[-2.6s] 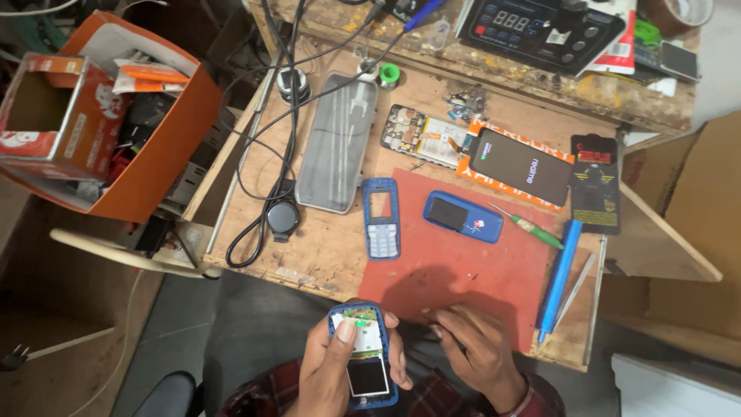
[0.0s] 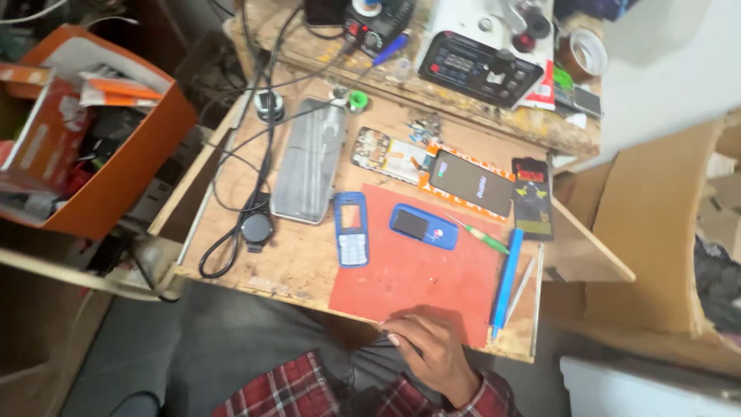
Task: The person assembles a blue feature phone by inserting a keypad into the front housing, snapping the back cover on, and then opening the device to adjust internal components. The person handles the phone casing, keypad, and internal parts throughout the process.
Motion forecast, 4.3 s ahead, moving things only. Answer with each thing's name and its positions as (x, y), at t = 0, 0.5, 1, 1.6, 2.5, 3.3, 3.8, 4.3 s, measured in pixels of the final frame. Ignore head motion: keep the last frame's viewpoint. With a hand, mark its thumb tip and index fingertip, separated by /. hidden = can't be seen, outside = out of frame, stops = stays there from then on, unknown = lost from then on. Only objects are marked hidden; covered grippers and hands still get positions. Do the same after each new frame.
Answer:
blue phone front housing with keypad: (351, 229) (351, 229) (351, 229) (351, 229) (347, 227) (346, 195) stops
right hand: (394, 336)/(387, 325) (409, 318)/(409, 313) (439, 273)/(439, 268) (466, 234)/(465, 219) (345, 251)/(355, 216) (329, 226)/(349, 191) (346, 241)/(355, 237) (388, 288)/(390, 272)

